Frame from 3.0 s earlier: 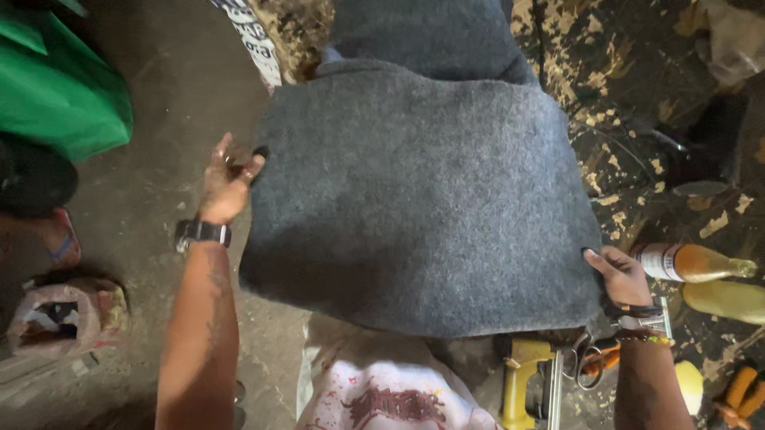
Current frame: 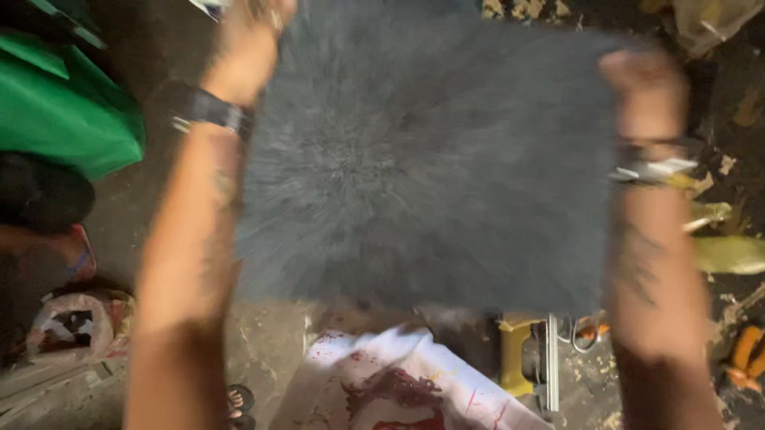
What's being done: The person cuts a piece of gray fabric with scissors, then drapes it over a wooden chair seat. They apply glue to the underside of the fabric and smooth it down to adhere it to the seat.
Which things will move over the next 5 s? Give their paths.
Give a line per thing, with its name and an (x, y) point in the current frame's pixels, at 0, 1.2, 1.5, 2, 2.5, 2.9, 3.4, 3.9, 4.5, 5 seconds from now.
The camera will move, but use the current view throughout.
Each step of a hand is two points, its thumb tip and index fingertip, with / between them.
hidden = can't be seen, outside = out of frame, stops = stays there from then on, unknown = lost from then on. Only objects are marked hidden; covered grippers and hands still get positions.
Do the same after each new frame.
small cut piece of gray fabric: (430, 161) (443, 182) (404, 171) (390, 162) (379, 161) (385, 185) (410, 210) (392, 215) (118, 275) (123, 107)
left hand: outside (454, 138)/(462, 95) (432, 130)/(447, 88) (333, 158)/(325, 143) (339, 180)/(319, 153) (344, 207)/(336, 162) (360, 226)/(340, 200) (359, 236)/(335, 209) (122, 272)/(93, 279) (105, 105)/(76, 102)
right hand: (607, 58)/(617, 67) (519, 209)/(532, 176) (421, 234)/(454, 161) (327, 208)/(354, 130) (318, 211)/(334, 130) (407, 180)/(425, 138) (371, 192)/(397, 123) (371, 184)/(395, 110) (237, 269)/(238, 244) (167, 191)/(177, 172)

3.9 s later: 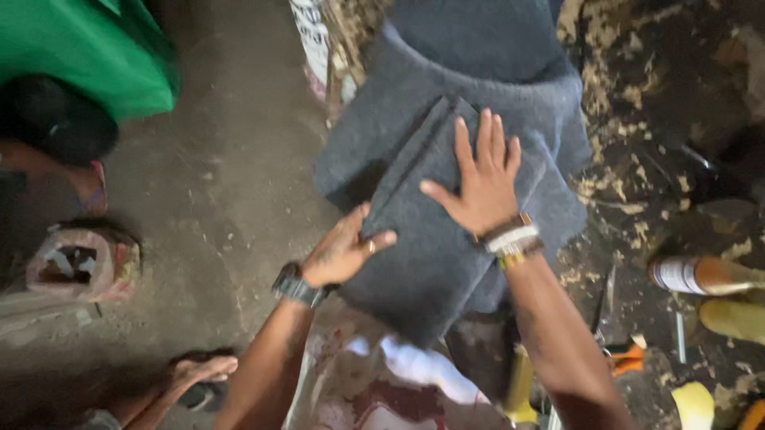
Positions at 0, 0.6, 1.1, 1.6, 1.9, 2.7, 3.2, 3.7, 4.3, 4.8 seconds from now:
small cut piece of gray fabric: (428, 221) (135, 224) (174, 58) outside outside outside outside outside hidden hidden
large gray fabric sheet: (466, 78) (466, 78) (466, 78) (466, 78) (466, 78) (442, 103) (445, 80) (456, 89) (453, 112) (461, 121)
left hand: (391, 235)/(370, 204) (142, 221)/(111, 223) (159, 53)/(130, 44) outside outside (446, 104)/(480, 101) (400, 75)/(423, 92) (439, 91)/(469, 97) (469, 72)/(488, 83) (470, 173)/(511, 141)
right hand: (417, 187)/(458, 119) (267, 244)/(271, 219) (209, 153)/(221, 134) outside (253, 4)/(277, 10) (279, 190)/(284, 193) (421, 199)/(459, 227) (417, 196)/(458, 233) (409, 331)/(401, 319) (395, 320)/(389, 323)

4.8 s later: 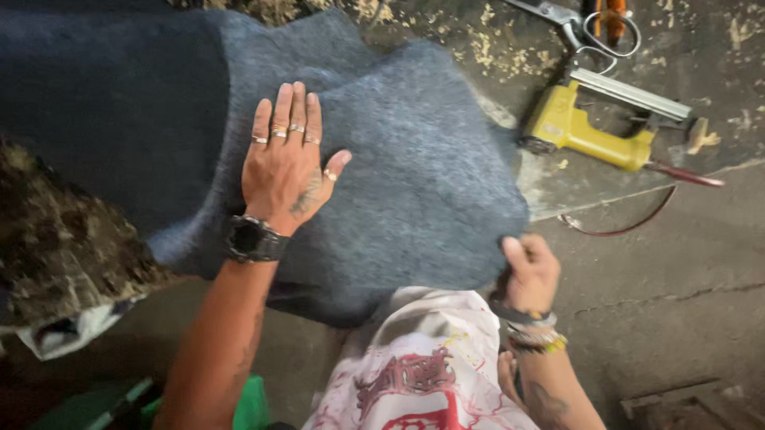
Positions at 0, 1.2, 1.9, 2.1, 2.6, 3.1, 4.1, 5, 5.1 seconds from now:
large gray fabric sheet: (287, 161) (291, 171) (298, 157) (297, 143) (273, 171) (269, 173) (216, 136) (254, 138) (249, 139)
left hand: (351, 151)/(314, 94) (392, 167)/(347, 92) (386, 167)/(326, 112) (467, 219)/(364, 145) (456, 245)/(382, 286) (449, 271)/(422, 270) (20, 334)/(35, 319) (256, 350)/(272, 324) (244, 350)/(256, 327)
right hand: (510, 242)/(511, 248) (553, 141)/(555, 127) (558, 166)/(548, 137) (562, 147)/(524, 99) (293, 27)/(256, 15) outside outside outside outside

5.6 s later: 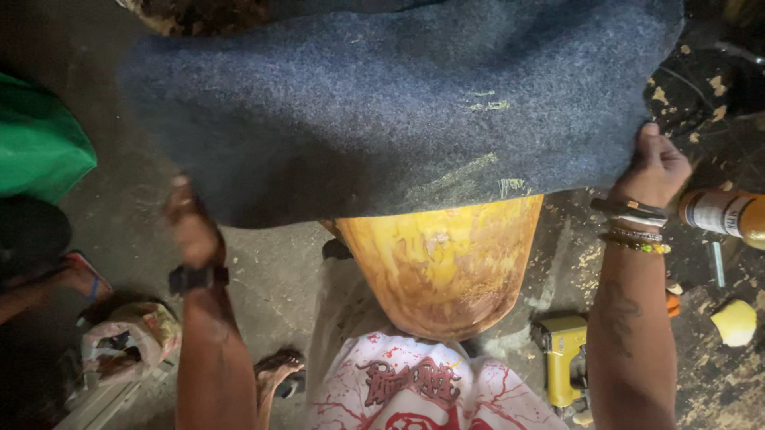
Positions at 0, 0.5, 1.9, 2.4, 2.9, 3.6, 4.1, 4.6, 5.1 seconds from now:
large gray fabric sheet: (400, 107) (403, 114) (364, 108) (373, 99) (350, 116) (374, 115) (382, 109) stops
left hand: (183, 187)/(190, 177) (186, 240)/(207, 211) (200, 220)/(206, 195) (127, 146)/(122, 137) (69, 187)/(90, 161) (117, 220)/(138, 228) (112, 223)/(105, 217) unknown
right hand: (658, 131)/(645, 154) (674, 120)/(650, 138) (526, 222)/(543, 195) (601, 166)/(592, 165) (632, 130)/(603, 136) (609, 124)/(596, 140) (607, 127)/(586, 152) (644, 224)/(626, 224) (735, 219)/(744, 206)

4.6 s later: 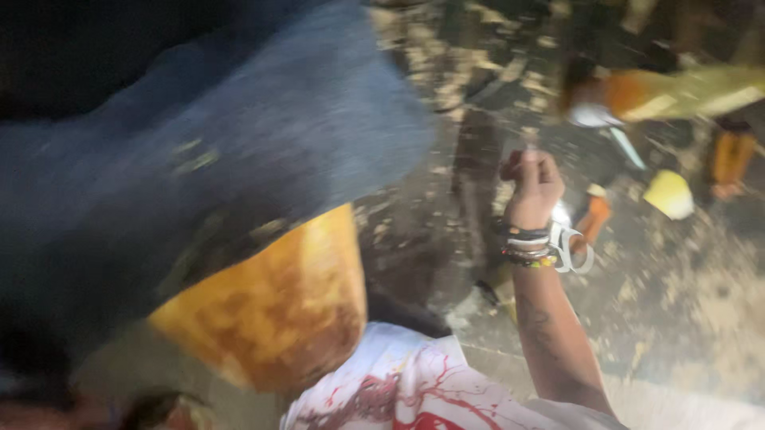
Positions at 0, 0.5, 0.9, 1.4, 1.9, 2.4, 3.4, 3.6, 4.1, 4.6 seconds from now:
large gray fabric sheet: (209, 155) (209, 155) (209, 155) (209, 155) (209, 155) (202, 157) (189, 162) (192, 154) (178, 147) (179, 145)
labeled bottle of amber glue: (616, 98) (615, 95) (610, 129) (599, 167) (537, 159) (496, 196) (309, 317) (314, 307) (279, 297) (252, 326)
right hand: (540, 145)/(525, 150) (625, 100)/(629, 83) (609, 129)/(608, 109) (588, 227)/(577, 175) (603, 181)/(548, 146) (512, 247)/(473, 200) (170, 367)/(187, 330) (144, 374)/(199, 277) (120, 339)/(104, 267) (143, 339)/(119, 268)

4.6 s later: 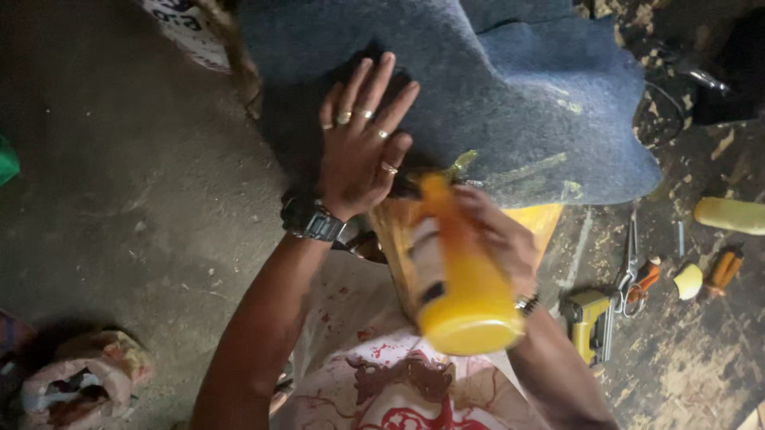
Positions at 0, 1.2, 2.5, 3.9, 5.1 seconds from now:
large gray fabric sheet: (448, 102) (444, 111) (420, 104) (408, 122) (422, 121)
labeled bottle of amber glue: (458, 272) (517, 276) (637, 70) (531, 17) (550, 29)
left hand: (403, 136)/(414, 83) (381, 136)/(390, 89) (462, 132)/(450, 133) (381, 69)/(393, 55) (366, 55)/(387, 42)
right hand: (445, 250)/(503, 188) (472, 256)/(545, 219) (584, 138)/(608, 92) (498, 60)/(509, 16) (505, 67)/outside

